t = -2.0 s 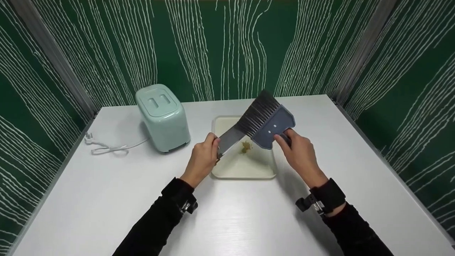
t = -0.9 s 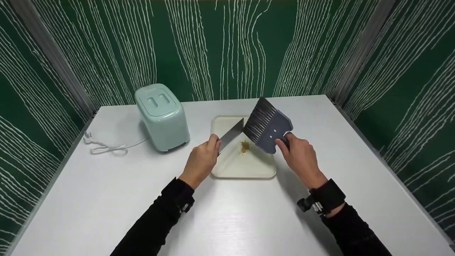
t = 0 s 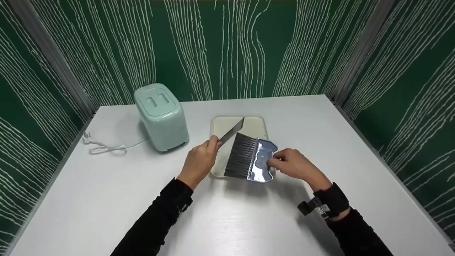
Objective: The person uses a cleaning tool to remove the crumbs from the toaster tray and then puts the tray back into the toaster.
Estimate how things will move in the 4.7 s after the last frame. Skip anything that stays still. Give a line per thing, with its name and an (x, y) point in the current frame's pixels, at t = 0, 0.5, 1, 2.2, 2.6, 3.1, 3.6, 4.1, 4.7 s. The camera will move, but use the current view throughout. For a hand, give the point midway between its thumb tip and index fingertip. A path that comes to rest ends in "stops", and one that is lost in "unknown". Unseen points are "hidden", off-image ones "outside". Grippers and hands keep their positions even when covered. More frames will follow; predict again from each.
blue hand brush with black bristles: (255, 159) (256, 156) (258, 156) (256, 154) (257, 156) (256, 152) (257, 155) (257, 150) (260, 154)
left hand: (227, 142) (233, 148) (231, 146) (235, 147) (233, 147) stops

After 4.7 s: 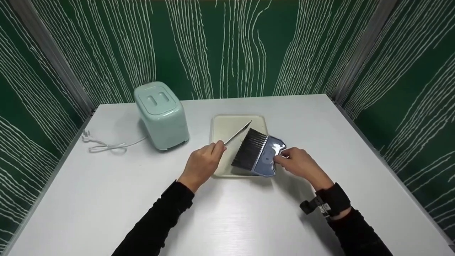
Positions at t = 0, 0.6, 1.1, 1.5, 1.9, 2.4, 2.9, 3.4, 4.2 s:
metal toaster crumb tray: (236, 134) (220, 134) (220, 137) (219, 137) (219, 138) (227, 135) (230, 133) (224, 135) (192, 159)
blue hand brush with black bristles: (261, 154) (291, 130) (301, 139) (302, 142) stops
left hand: (232, 146) (218, 139) (219, 143) (218, 144) (219, 144) (226, 143) (235, 146) (227, 143) (184, 113)
right hand: (288, 161) (310, 145) (320, 150) (320, 154) (320, 149) (269, 147) (238, 148) (232, 148) (205, 168)

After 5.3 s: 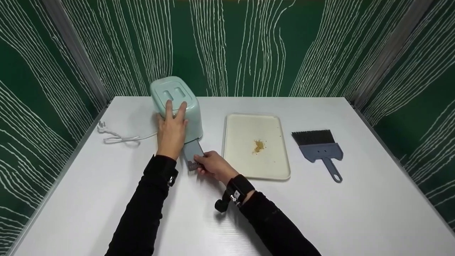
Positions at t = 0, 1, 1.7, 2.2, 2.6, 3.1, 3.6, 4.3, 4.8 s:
metal toaster crumb tray: (193, 153) (193, 150) (192, 148) (192, 146) (192, 144) (192, 142) hidden hidden hidden

